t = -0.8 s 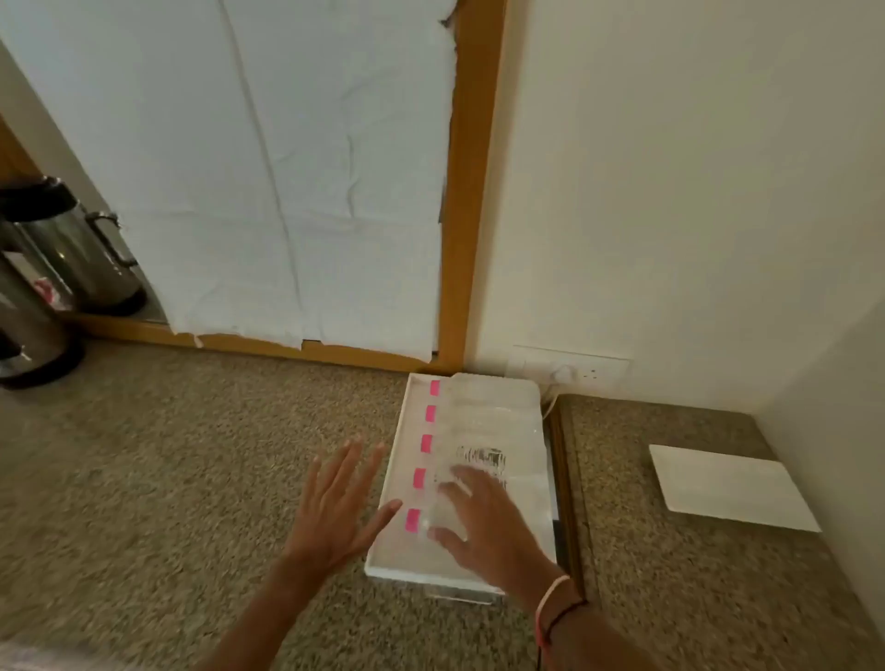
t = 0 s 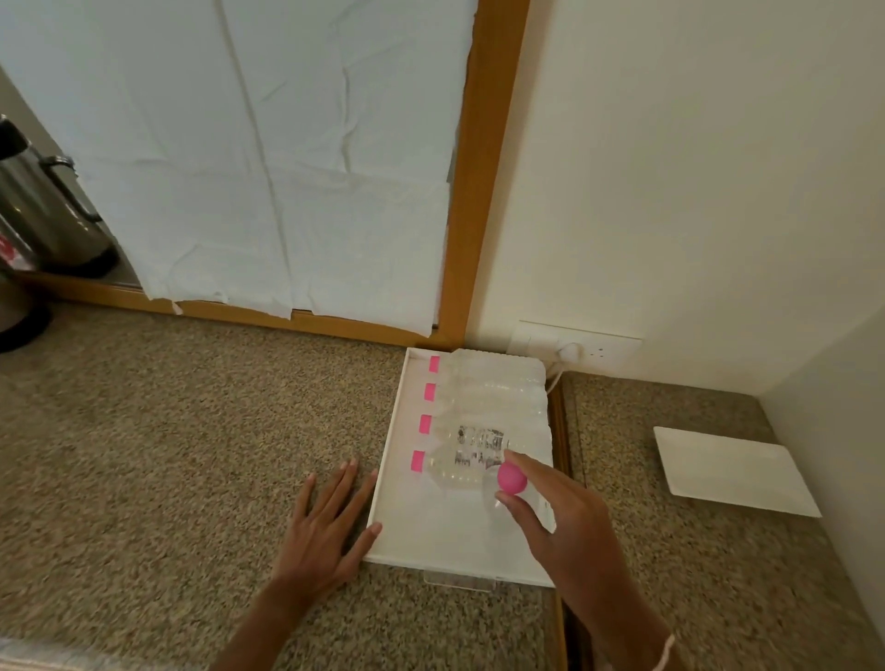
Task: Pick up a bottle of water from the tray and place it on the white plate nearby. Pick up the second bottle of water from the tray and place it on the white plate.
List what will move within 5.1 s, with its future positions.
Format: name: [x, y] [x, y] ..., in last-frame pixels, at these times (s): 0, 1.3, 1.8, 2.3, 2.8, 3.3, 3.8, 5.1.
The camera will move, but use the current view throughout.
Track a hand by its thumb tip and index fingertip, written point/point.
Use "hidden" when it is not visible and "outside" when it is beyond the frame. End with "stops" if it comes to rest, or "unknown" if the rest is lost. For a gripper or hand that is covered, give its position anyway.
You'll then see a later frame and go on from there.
clear water bottle with pink cap: [503, 495] [750, 430] [728, 432] [726, 430] [727, 440] stops
clear water bottle with pink cap: [477, 468] [477, 468] [477, 468] [477, 468] [477, 468] [477, 468] [484, 470] [546, 462]
left hand: [373, 520]/[367, 480] [668, 492]/[634, 428] [682, 493]/[644, 439] [679, 505]/[642, 453] [685, 478]/[653, 409] [517, 469]/[485, 400] [387, 488]/[377, 449] [447, 460]/[413, 405]
right hand: [501, 503]/[510, 456] [774, 412]/[780, 377] [752, 428]/[756, 398] [750, 427]/[756, 398] [747, 428]/[775, 389] [579, 453]/[596, 405] [421, 506]/[434, 465] [547, 441]/[553, 424]

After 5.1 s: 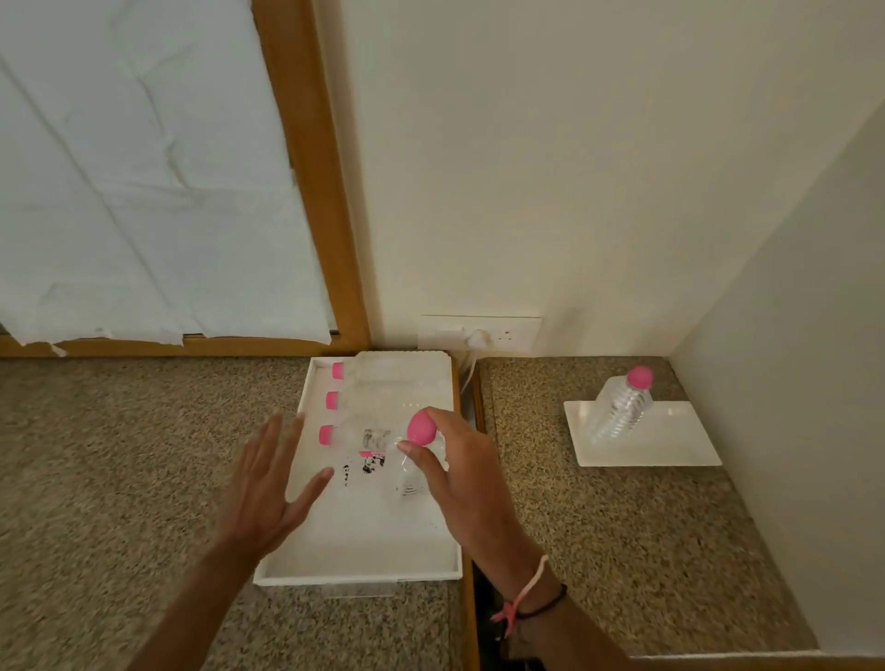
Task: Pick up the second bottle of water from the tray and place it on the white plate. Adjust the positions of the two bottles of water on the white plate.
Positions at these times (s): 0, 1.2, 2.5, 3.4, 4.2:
clear water bottle with pink cap: [619, 407] [619, 407] [607, 407] [554, 417] [586, 398]
clear water bottle with pink cap: [413, 458] [732, 371] [685, 413] [644, 410] [676, 397]
white rectangular plate: [642, 434] [642, 434] [641, 431] [601, 434] [637, 428]
left hand: [326, 471]/[297, 418] [603, 439]/[564, 397] [620, 447]/[592, 422] [579, 453]/[534, 419] [635, 411]/[546, 347]
right hand: [402, 438]/[414, 419] [750, 355]/[761, 337] [661, 436]/[675, 413] [626, 441]/[639, 422] [660, 402]/[692, 345]

